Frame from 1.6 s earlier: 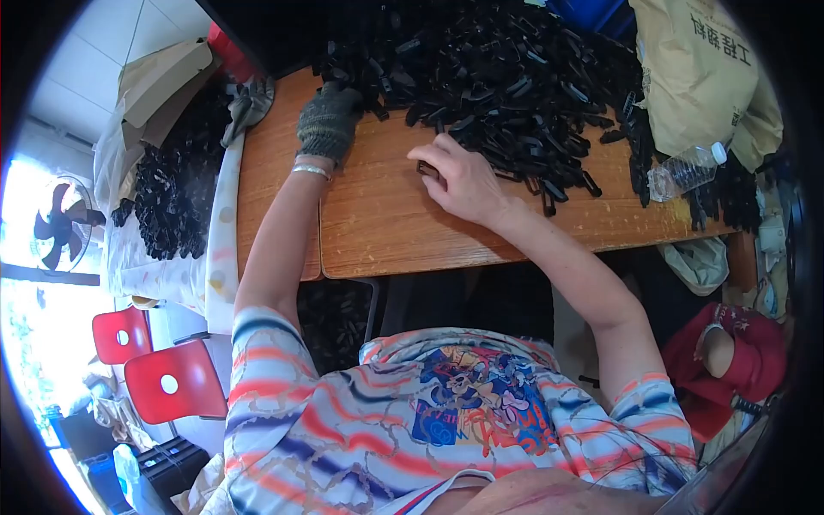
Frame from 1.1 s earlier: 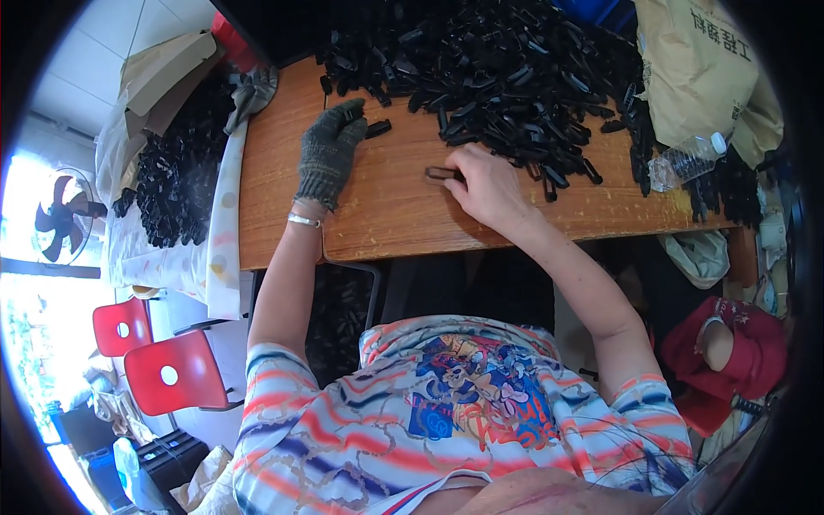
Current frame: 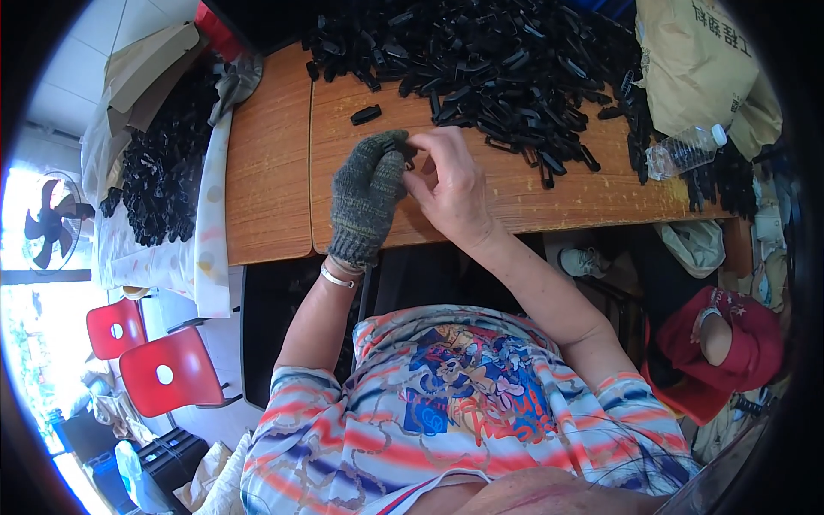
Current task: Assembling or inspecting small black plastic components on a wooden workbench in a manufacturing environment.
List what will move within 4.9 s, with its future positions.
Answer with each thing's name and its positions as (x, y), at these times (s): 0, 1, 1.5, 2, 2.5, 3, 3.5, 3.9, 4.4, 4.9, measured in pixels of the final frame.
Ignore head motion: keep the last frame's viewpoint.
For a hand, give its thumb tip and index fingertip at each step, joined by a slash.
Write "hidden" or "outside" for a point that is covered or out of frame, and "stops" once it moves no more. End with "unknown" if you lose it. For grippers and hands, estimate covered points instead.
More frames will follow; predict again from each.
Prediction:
black plastic clip body: (366, 115) (366, 115) (366, 117) (385, 128) (385, 126) hidden hidden hidden hidden hidden
black plastic loop clip: (435, 104) (421, 102) (405, 130) (404, 117) (401, 133) (405, 170) hidden hidden hidden hidden
black plastic loop clip: hidden hidden hidden hidden hidden (453, 126) (453, 126) (449, 125) (442, 152) (443, 166)
left hand: (400, 154)/(402, 139) (352, 129)/(343, 106) (368, 117)/(362, 110) (380, 130)/(384, 118) (383, 136)/(386, 121) (395, 159)/(403, 152) (381, 175)/(388, 175) (255, 270)/(243, 258) (405, 88)/(400, 76) (384, 123)/(372, 111)
right hand: (404, 170)/(414, 140) (423, 110)/(436, 107) (417, 135)/(420, 132) (405, 132)/(410, 114) (400, 144)/(403, 127) (399, 178)/(403, 149) (370, 202)/(374, 171) (448, 141)/(450, 130) (442, 156)/(449, 145) (447, 174)/(452, 164)

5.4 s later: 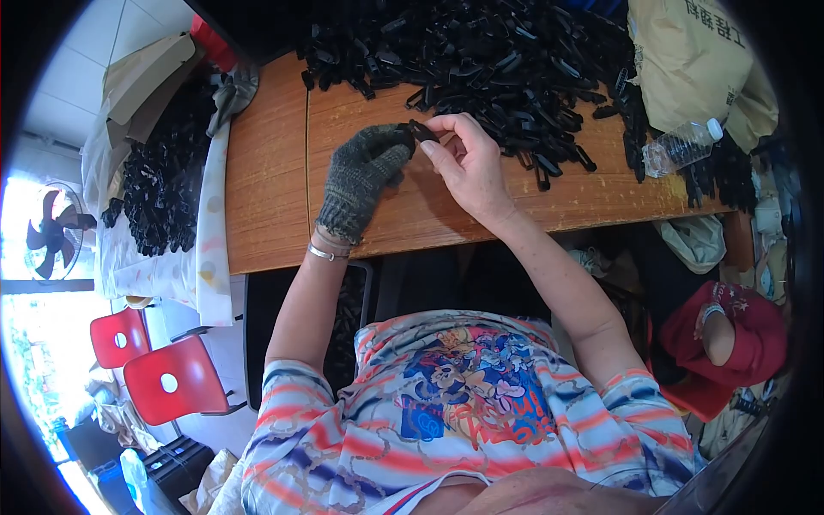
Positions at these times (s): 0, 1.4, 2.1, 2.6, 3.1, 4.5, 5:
black plastic loop clip: hidden (442, 128) (409, 159) (419, 114) (408, 123) (409, 146) hidden
black plastic clip body: hidden hidden (368, 98) (392, 121) (390, 129) (400, 139) hidden
left hand: (405, 150)/(405, 134) (268, 269)/(262, 264) (362, 100)/(360, 90) (401, 139)/(393, 125) (403, 144)/(403, 137) (397, 150)/(399, 130) (353, 162)/(370, 165)
right hand: (424, 145)/(426, 129) (442, 136)/(444, 128) (421, 156)/(419, 151) (418, 122)/(427, 111) (401, 135)/(409, 119) (402, 154)/(405, 138) (357, 195)/(371, 162)

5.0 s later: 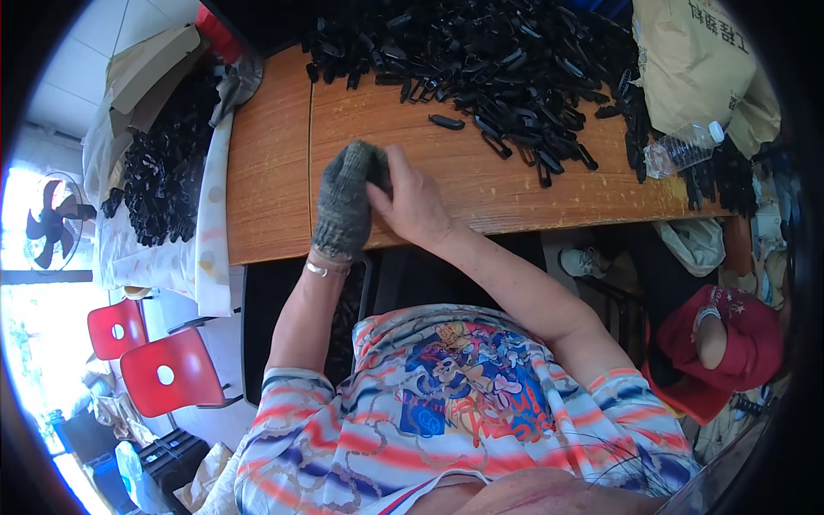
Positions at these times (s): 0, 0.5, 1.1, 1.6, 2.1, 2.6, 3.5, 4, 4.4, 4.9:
black plastic loop clip: (445, 122) (443, 121) (428, 153) (425, 157) (407, 127) (406, 134) hidden hidden hidden hidden
black plastic clip body: hidden hidden hidden (368, 109) (393, 131) (391, 130) hidden hidden hidden hidden
black plastic clip body: hidden hidden hidden hidden hidden hidden hidden hidden (370, 105) (386, 111)
left hand: (360, 153)/(377, 157) (345, 134)/(345, 118) (387, 87)/(377, 80) (372, 117)/(372, 108) (389, 138)/(391, 124) (392, 139)/(392, 120) (307, 252)/(306, 240) (363, 73)/(349, 72) (368, 111)/(359, 106) (383, 118)/(387, 105)
right hand: (364, 186)/(378, 154) (443, 127)/(444, 118) (435, 150)/(429, 145) (444, 155)/(431, 149) (409, 139)/(412, 124) (408, 147)/(408, 130) (380, 189)/(382, 171) (408, 93)/(405, 92) (405, 114)/(407, 104) (398, 108)/(393, 86)

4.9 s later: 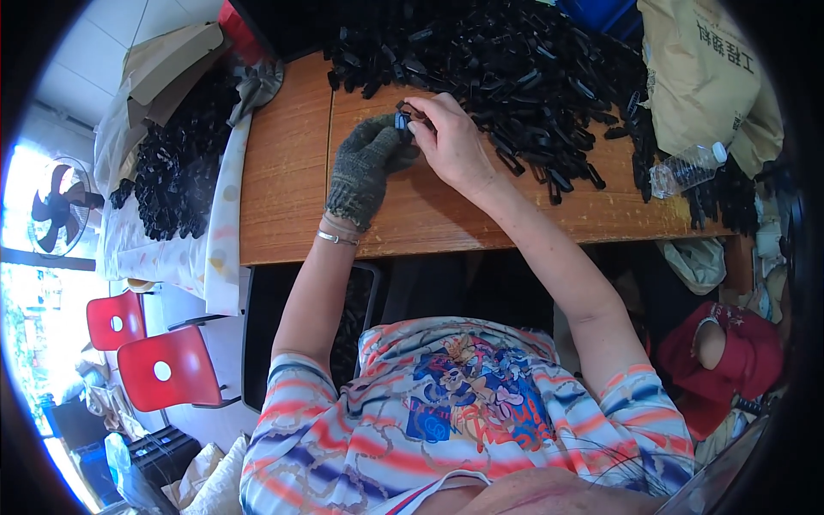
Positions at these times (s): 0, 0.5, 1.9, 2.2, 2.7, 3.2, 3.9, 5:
black plastic loop clip: hidden hidden (427, 128) (427, 128) (421, 136) (437, 155) (434, 125) (431, 158)
black plastic clip body: hidden hidden hidden hidden hidden (380, 101) (416, 123) (423, 151)
left hand: (397, 130)/(401, 117) (392, 137)/(395, 129) (387, 154)/(399, 158) (336, 230)/(339, 236) (370, 93)/(354, 89) (380, 103)/(370, 94) (423, 139)/(420, 121) (423, 160)/(422, 140)
right hand: (413, 120)/(409, 98) (408, 130)/(410, 117) (377, 178)/(388, 147) (353, 233)/(353, 196) (429, 139)/(432, 128) (435, 153)/(440, 148) (427, 137)/(431, 124) (424, 169)/(430, 145)

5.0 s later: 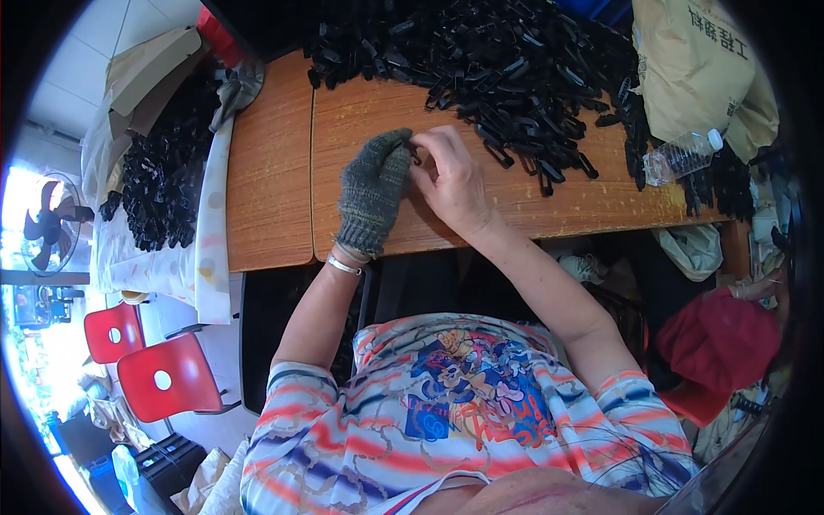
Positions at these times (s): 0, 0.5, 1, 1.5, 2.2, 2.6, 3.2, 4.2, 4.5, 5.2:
black plastic clip body: hidden hidden hidden hidden (342, 142) (358, 148) (372, 150) (372, 151) (374, 147) hidden
black plastic loop clip: hidden hidden hidden hidden (420, 126) (415, 148) (388, 151) (405, 144) (389, 149) hidden
left hand: (408, 156)/(407, 135) (370, 171)/(383, 180) (269, 302)/(262, 292) (275, 270)/(270, 256) (338, 151)/(327, 138) (359, 156)/(349, 141) (373, 159)/(378, 149) (368, 158)/(371, 144) (373, 156)/(375, 142) (368, 180)/(378, 178)
right hand: (410, 165)/(416, 141) (362, 209)/(379, 192) (437, 77)/(435, 68) (398, 95)/(392, 81) (437, 118)/(420, 111) (423, 155)/(431, 140) (388, 161)/(384, 144) (411, 160)/(412, 148) (390, 163)/(393, 149) (362, 211)/(376, 182)

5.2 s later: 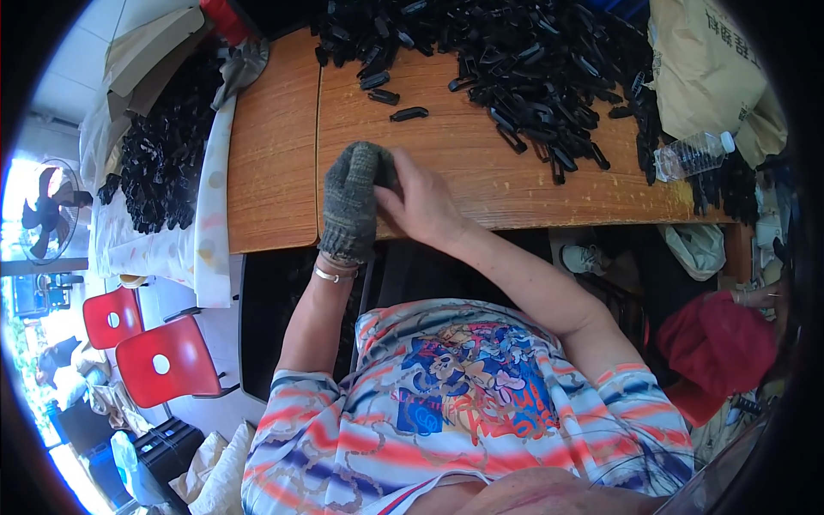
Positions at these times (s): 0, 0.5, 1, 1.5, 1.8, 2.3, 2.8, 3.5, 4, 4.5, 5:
black plastic loop clip: (408, 113) (408, 113) (415, 130) (418, 117) (409, 115) (414, 119) (412, 125) (407, 124) (411, 136) (418, 156) hidden
black plastic clip body: (384, 97) (384, 97) (386, 98) (409, 107) (402, 110) (403, 120) (398, 125) (393, 128) (396, 131) (412, 147) hidden
left hand: (377, 161)/(387, 158) (294, 210)/(297, 196) (382, 105)/(373, 91) (418, 136)/(409, 113) (390, 128)/(394, 120) (393, 131)/(399, 118) (397, 137)/(400, 123) (394, 138)/(401, 124) (393, 142)/(393, 123) (403, 152)/(410, 139) (339, 206)/(338, 211)
right hand: (370, 193)/(384, 163) (397, 140)/(402, 130) (415, 139)/(429, 132) (410, 123)/(425, 119) (405, 127)/(421, 122) (410, 135)/(415, 116) (408, 140)/(411, 123) (405, 141)/(407, 130) (405, 150)/(410, 134) (411, 164)/(421, 132) (360, 219)/(371, 190)

